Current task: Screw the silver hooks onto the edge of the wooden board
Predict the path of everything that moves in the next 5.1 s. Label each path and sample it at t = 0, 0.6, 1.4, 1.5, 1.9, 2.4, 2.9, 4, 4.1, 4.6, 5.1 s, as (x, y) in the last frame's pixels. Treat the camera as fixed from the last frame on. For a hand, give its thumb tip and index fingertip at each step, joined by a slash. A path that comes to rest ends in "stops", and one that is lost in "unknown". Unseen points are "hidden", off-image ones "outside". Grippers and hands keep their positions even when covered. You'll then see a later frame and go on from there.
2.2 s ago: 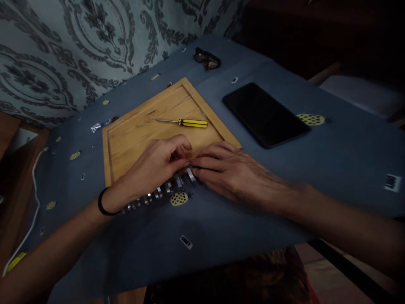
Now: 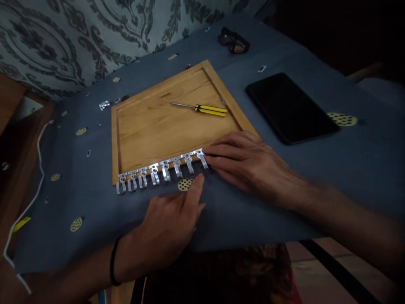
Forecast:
left hand: (199, 200)/(203, 178) (199, 195)/(198, 170) (190, 180)/(183, 136) (191, 180)/(183, 136) (190, 175)/(183, 137) (195, 178)/(186, 133) (201, 170)/(199, 135) (200, 169)/(197, 134) (200, 169)/(197, 133) (201, 169)/(195, 135) (203, 169)/(195, 137)
right hand: (210, 164)/(199, 162) (212, 166)/(199, 163) (210, 165)/(201, 163) (211, 165)/(200, 163) (210, 165)/(199, 162) (211, 165)/(201, 163) (210, 165)/(200, 166) (217, 164)/(211, 161) (215, 168)/(209, 165) (213, 167)/(210, 171) (209, 149)/(211, 153)

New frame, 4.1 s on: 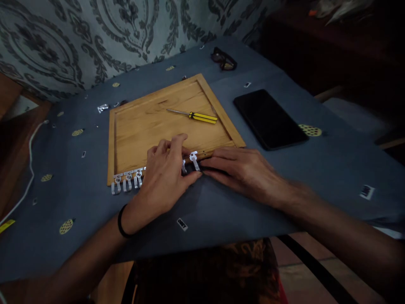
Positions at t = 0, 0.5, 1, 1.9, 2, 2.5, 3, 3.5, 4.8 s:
left hand: (193, 171)/(190, 138) (193, 171)/(189, 139) (195, 171)/(188, 141) (195, 171)/(188, 146) (195, 170)/(188, 146) (195, 170)/(188, 139) stops
right hand: (206, 170)/(201, 167) (205, 169)/(202, 173) (201, 152)/(203, 155) (191, 153)/(194, 154) (191, 153)/(194, 154) (185, 152)/(194, 155) (189, 157)/(190, 159) (187, 157)/(191, 160) (190, 156)/(189, 162)

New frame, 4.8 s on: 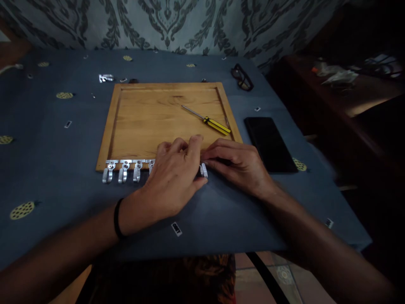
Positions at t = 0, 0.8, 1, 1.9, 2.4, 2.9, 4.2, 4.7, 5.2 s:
yellow and black screwdriver: (208, 121) (208, 121) (208, 121) (208, 121) (208, 121) (208, 121) (230, 112) (286, 130) (264, 139)
left hand: (200, 175)/(202, 141) (200, 176)/(203, 141) (200, 175)/(202, 141) (200, 174)/(204, 144) (202, 176)/(201, 159) (202, 176)/(202, 163) (201, 176)/(200, 167) stops

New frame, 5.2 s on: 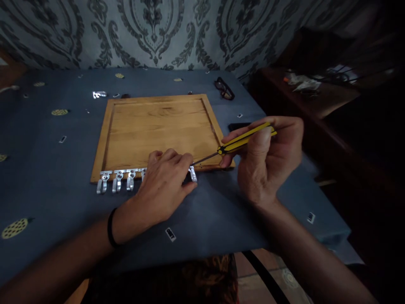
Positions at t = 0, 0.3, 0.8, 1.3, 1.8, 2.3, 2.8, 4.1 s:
yellow and black screwdriver: (232, 146) (232, 147) (226, 148) (204, 141) (199, 137) (209, 137) (214, 138) (212, 142)
left hand: (192, 182)/(190, 171) (192, 182)/(190, 171) (191, 180)/(190, 165) (191, 180)/(190, 160) stops
right hand: (262, 127)/(253, 132) (260, 130)/(253, 133) (245, 134)/(243, 128) (204, 137)/(201, 121) (200, 131)/(196, 115) (214, 126)/(209, 119) (221, 124)/(217, 123) (214, 132)/(214, 127)

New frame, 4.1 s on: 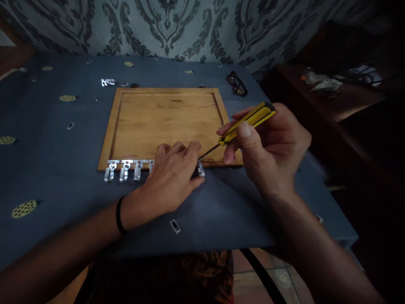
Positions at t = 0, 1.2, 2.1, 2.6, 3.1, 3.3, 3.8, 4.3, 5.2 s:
yellow and black screwdriver: (234, 133) (233, 130) (224, 131) (248, 120) (232, 129) (231, 130) (232, 136) (241, 132) (238, 133)
right hand: (236, 123)/(234, 119) (226, 123)/(228, 118) (214, 135)/(216, 130) (233, 119)/(235, 109) (224, 126)/(224, 120) (222, 129)/(225, 121) (208, 145)/(230, 134) (222, 129)/(241, 129) (218, 139)/(235, 132)

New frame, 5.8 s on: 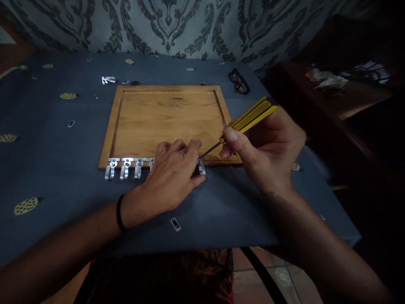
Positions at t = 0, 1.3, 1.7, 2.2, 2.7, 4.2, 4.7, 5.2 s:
yellow and black screwdriver: (235, 130) (238, 132) (233, 133) (253, 123) (240, 129) (235, 128) stops
right hand: (215, 136)/(237, 131) (213, 140)/(228, 134) (215, 143)/(222, 135) (227, 126)/(247, 133) (219, 132)/(236, 133) (210, 137)/(221, 134) (210, 139)/(220, 136) (209, 138)/(221, 139)

